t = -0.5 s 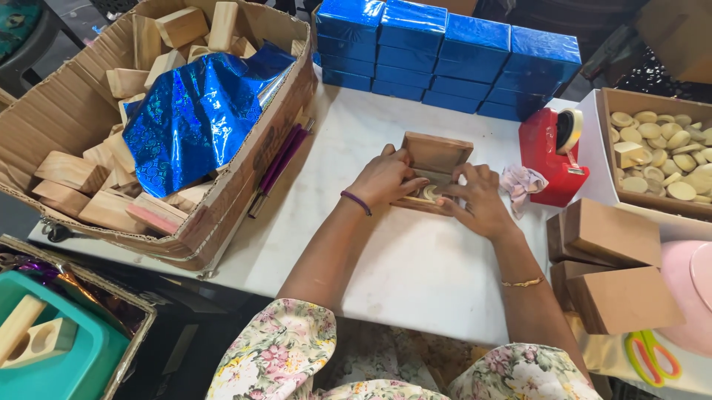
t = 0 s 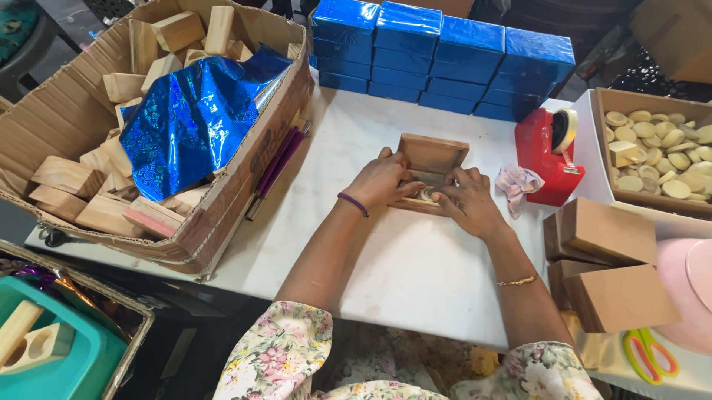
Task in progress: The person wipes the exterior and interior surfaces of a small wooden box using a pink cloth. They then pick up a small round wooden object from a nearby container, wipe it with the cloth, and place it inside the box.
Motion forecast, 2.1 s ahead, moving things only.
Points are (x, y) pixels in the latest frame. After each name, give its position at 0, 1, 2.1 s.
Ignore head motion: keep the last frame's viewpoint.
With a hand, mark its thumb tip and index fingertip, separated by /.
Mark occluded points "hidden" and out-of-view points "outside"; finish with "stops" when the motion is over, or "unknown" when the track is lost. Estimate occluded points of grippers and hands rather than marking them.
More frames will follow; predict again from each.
small wooden box with hinged lid: (426, 181) (424, 191) (410, 191)
left hand: (421, 188)/(409, 186) (423, 167)/(424, 167) (397, 143)/(390, 123)
right hand: (434, 199)/(435, 196) (487, 165)/(451, 173) (409, 214)/(409, 179)

